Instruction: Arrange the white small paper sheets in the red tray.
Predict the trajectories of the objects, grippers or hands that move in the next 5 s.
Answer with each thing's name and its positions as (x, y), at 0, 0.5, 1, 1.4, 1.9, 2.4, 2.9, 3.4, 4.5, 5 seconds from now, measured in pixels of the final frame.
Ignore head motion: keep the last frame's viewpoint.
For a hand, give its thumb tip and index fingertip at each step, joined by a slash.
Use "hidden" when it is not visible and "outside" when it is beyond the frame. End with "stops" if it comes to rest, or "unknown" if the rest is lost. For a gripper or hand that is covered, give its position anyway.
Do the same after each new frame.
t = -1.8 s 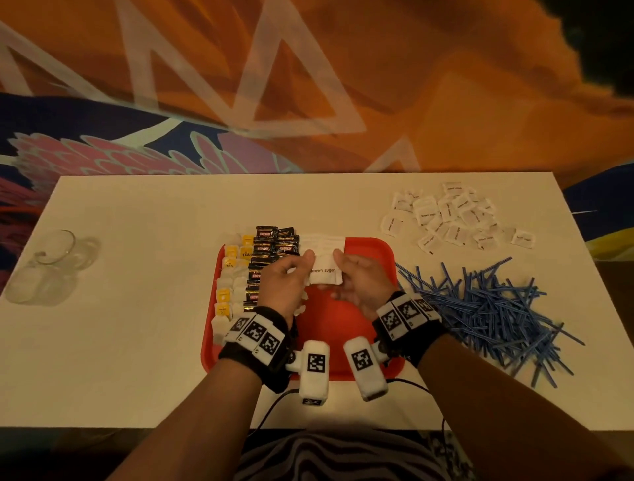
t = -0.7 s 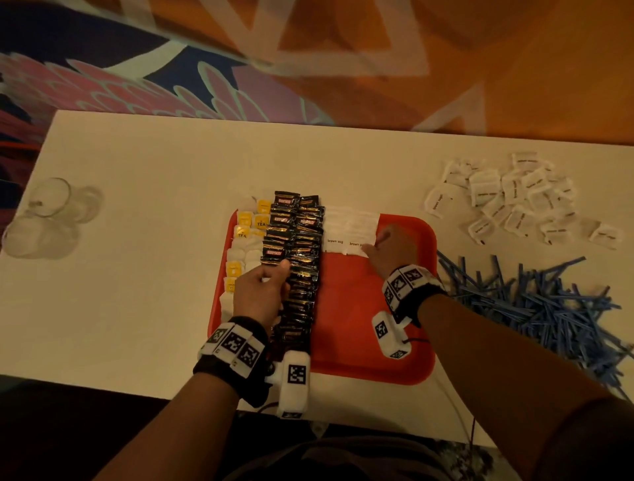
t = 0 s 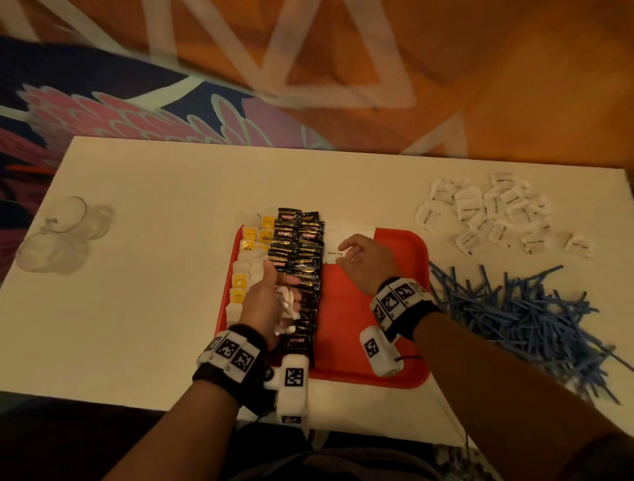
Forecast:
white paper sugar packet: hidden (338, 277) (357, 276) (362, 264) (362, 276) (351, 280) (356, 272) (335, 259) hidden hidden
white paper sugar packet: hidden hidden hidden hidden hidden hidden hidden hidden (304, 289) (345, 273)
bunch of white paper packets: (287, 305) (330, 304) (322, 312) (322, 315) (320, 319) (319, 313) (291, 318) hidden (297, 305) (318, 309)
left hand: (267, 259)/(298, 282) (318, 235)/(359, 281) (350, 265)/(352, 256) (350, 256)/(350, 259) (356, 270)/(353, 264) (338, 253)/(336, 274) (303, 272)/(305, 281) (270, 276)/(275, 285) (279, 238)/(315, 256) (333, 236)/(357, 250)
right hand: (339, 258)/(339, 252) (342, 274)/(345, 278) (356, 277)/(371, 261) (369, 266)/(376, 256) (372, 259)/(371, 260) (353, 283)/(366, 269) (361, 273)/(368, 270) (339, 260)/(349, 261) (303, 296)/(309, 285) (352, 270)/(351, 276)

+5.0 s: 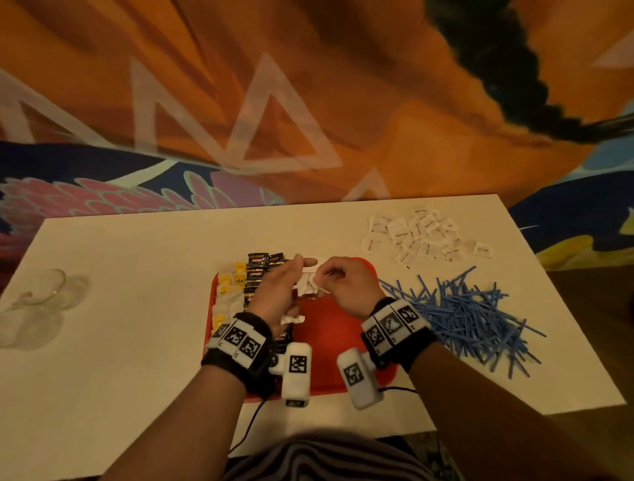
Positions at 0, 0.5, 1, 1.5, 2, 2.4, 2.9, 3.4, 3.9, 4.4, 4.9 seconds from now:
white paper sugar packet: (310, 282) (316, 270) (320, 269) (326, 264) (314, 280) (324, 297) (323, 287) (320, 286) hidden hidden hidden
white paper sugar packet: hidden hidden hidden hidden hidden hidden hidden hidden (288, 303) (310, 283) (319, 284)
left hand: (297, 255)/(317, 264) (304, 264)/(309, 264) (302, 259)/(311, 266) (307, 253)/(313, 261) (300, 263)/(299, 278) (269, 290)/(271, 306) (260, 303)/(264, 315) (250, 303)/(259, 317) (260, 267)/(290, 277) (297, 284)/(298, 281) (303, 286)/(301, 289)
right hand: (315, 280)/(315, 282) (325, 264)/(328, 261) (332, 252)/(320, 263) (332, 253)/(335, 261) (318, 284)/(320, 285) (329, 297)/(334, 295) (329, 287)/(339, 284) (316, 294)/(311, 281) (285, 311)/(291, 301) (311, 293)/(315, 277) (316, 301)/(320, 288)

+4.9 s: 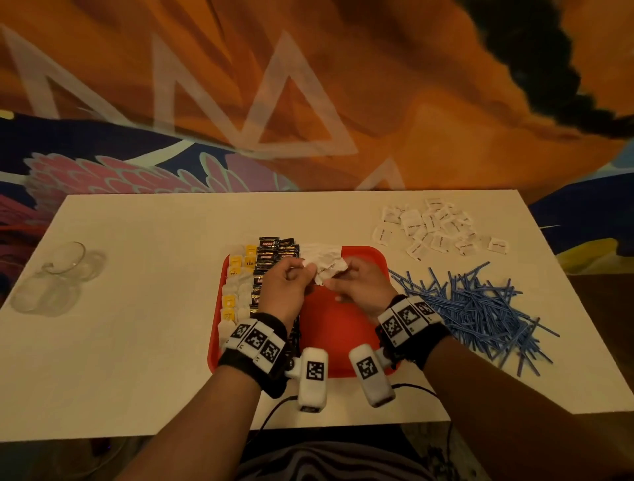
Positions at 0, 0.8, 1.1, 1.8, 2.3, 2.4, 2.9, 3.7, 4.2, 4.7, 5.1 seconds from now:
white paper sugar packet: (328, 267) (318, 288) (317, 289) (314, 284) (312, 283) (312, 282) hidden hidden (310, 283) stops
bunch of white paper packets: hidden hidden hidden hidden hidden hidden hidden (411, 223) (419, 241) (404, 239) (356, 271)
left hand: (312, 268)/(310, 271) (307, 275)/(309, 279) (284, 277)/(285, 286) (239, 300)/(244, 306) (236, 304)/(241, 309) (243, 300)/(247, 304) (344, 285)/(346, 288) (421, 251)/(422, 230) (421, 249)/(413, 236) (407, 250)/(412, 223) (349, 233)/(365, 250)
right hand: (324, 283)/(329, 271) (324, 293)/(330, 284) (322, 293)/(327, 289) (316, 283)/(325, 280) (314, 288)/(310, 279) (318, 289)/(315, 280) (395, 328)/(392, 322) (463, 309)/(461, 305) (460, 299)/(460, 294) (414, 253)/(419, 244) (356, 274)/(359, 258)

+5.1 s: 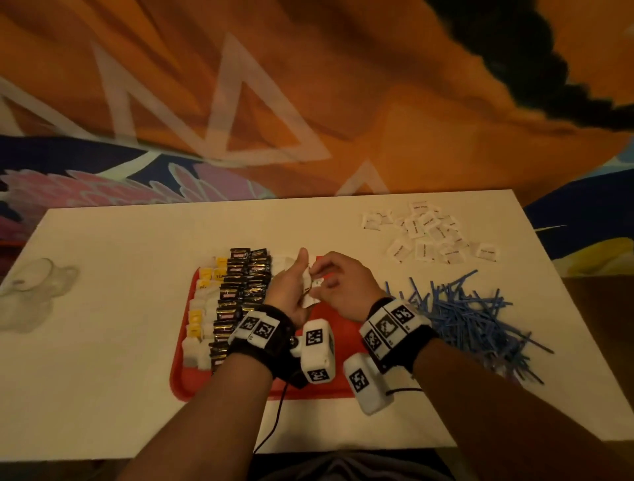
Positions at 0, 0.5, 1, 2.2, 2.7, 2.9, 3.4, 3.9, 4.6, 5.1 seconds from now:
white paper sugar packet: hidden (271, 301) (280, 298) (301, 304) (302, 296) stops
white paper sugar packet: hidden hidden hidden hidden hidden hidden hidden (260, 294) (305, 270) (298, 271)
bunch of white paper packets: (311, 289) (236, 301) (247, 307) (227, 320) (212, 326) (213, 327) (219, 325) hidden hidden hidden
left hand: (305, 248)/(324, 265) (249, 284)/(260, 288) (272, 308)/(272, 293) (244, 309)/(247, 317) (227, 315)/(234, 320) (229, 317)/(236, 322) (235, 314)/(242, 322) (278, 302)/(271, 294) (295, 265)/(296, 262) (277, 255)/(288, 268)
right hand: (310, 292)/(311, 276) (269, 305)/(275, 282) (274, 310)/(278, 294) (304, 303)/(310, 295) (304, 295)/(309, 293) (309, 293)/(316, 295) (299, 302)/(292, 289) (260, 289)/(263, 291) (309, 261)/(308, 258) (299, 275)/(301, 271)

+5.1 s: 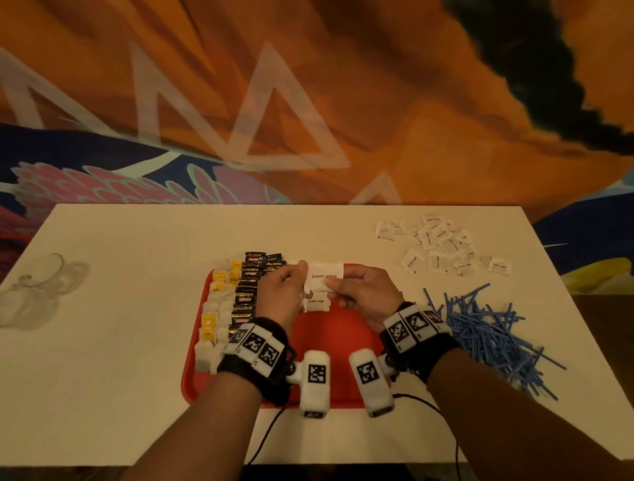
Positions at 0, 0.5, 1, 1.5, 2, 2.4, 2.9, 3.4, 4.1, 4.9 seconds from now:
white paper sugar packet: (324, 277) (305, 305) (306, 313) (298, 306) stops
white paper sugar packet: hidden hidden hidden hidden hidden hidden (320, 291) (334, 278) (314, 283) (328, 308)
bunch of white paper packets: hidden hidden (223, 326) (199, 330) (204, 330) (261, 324) (315, 309) hidden hidden hidden
left hand: (303, 260)/(314, 273) (299, 293)/(299, 300) (242, 310)/(246, 319) (220, 313)/(223, 328) (224, 312)/(228, 326) (248, 279)/(276, 300) (299, 252)/(327, 282) (331, 281)/(328, 276) (290, 259)/(298, 279) (265, 297)/(268, 313)
right hand: (326, 281)/(327, 277) (306, 304)/(310, 303) (310, 316)/(317, 312) (300, 307)/(309, 309) (302, 308)/(295, 299) (291, 298)/(289, 293) (320, 290)/(321, 291) (342, 262)/(341, 272) (316, 289)/(320, 289) (334, 313)/(336, 310)

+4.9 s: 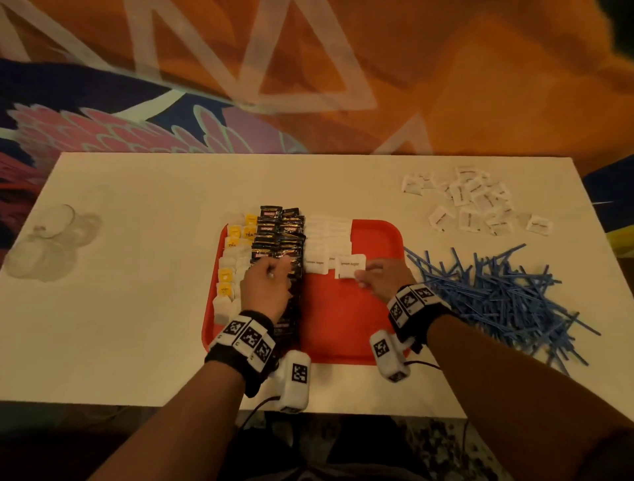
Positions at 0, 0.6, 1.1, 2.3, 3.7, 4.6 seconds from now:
white paper sugar packet: (350, 266) (337, 263) (333, 264) (342, 271) stops
white paper sugar packet: hidden hidden hidden (354, 238) (345, 248) (328, 252)
left hand: (283, 254)/(287, 270) (254, 264)/(260, 278) (255, 264)/(260, 280) (330, 210)/(351, 233) (335, 236)/(337, 247) (313, 227)/(321, 241)
right hand: (356, 272)/(358, 269) (342, 267)/(352, 267) (334, 271)/(326, 258) (364, 222)/(368, 229) (339, 225)/(341, 231) (335, 257)/(342, 250)

